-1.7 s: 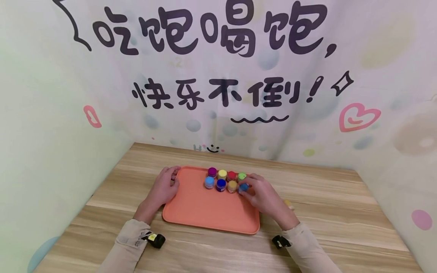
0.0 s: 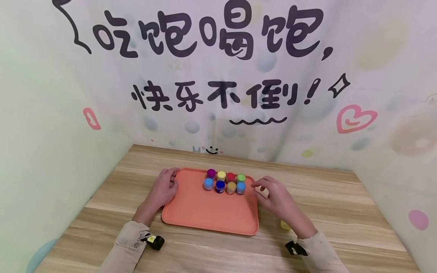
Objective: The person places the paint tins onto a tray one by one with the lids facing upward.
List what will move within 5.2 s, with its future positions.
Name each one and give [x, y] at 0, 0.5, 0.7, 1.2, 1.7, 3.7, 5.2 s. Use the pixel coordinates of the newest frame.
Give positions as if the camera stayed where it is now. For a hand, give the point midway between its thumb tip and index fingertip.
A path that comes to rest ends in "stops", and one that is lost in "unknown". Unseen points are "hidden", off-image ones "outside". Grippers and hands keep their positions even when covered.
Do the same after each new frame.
right hand: [251, 190] [259, 193] [261, 193] [266, 193] [274, 195] [282, 206] [279, 197]

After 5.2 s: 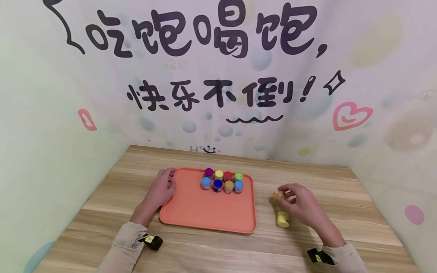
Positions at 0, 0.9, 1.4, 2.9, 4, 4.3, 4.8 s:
ochre paint tin: [277, 198] [269, 197] [264, 196] [247, 195] [225, 192] [220, 191] [213, 192]
right hand: [277, 195] [269, 196] [263, 197] [241, 197] [220, 194] [217, 192] [210, 192]

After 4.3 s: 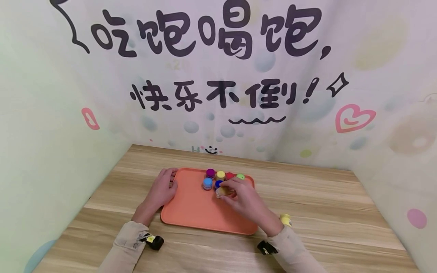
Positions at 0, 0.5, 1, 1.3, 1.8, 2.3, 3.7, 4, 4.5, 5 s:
ochre paint tin: [222, 192] [215, 193] [209, 194] [207, 195] stops
right hand: [219, 192] [212, 192] [204, 193] [202, 195] [202, 196] [211, 192] [256, 193] [262, 194] [271, 201] [275, 208]

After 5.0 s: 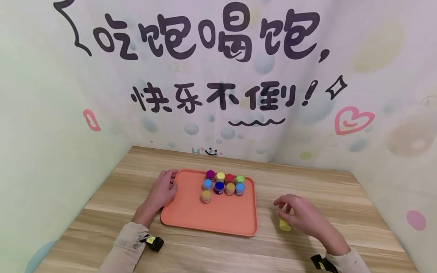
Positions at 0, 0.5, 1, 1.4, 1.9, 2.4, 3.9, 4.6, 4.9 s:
yellow paint tin: [285, 225] [285, 225] [284, 225] [284, 225] [280, 221] [271, 217] [244, 201] [232, 199] [227, 199]
right hand: [274, 209] [275, 213] [277, 215] [277, 217] [275, 213] [269, 211] [242, 203] [231, 201] [226, 200]

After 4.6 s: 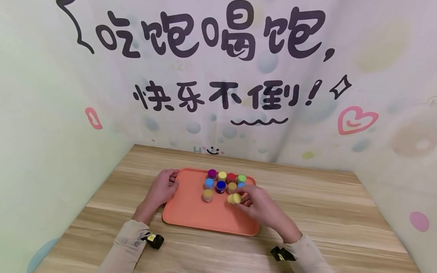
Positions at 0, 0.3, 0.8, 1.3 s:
yellow paint tin: [234, 199] [229, 199] [223, 198] [221, 198]
right hand: [233, 200] [228, 199] [221, 199] [221, 198]

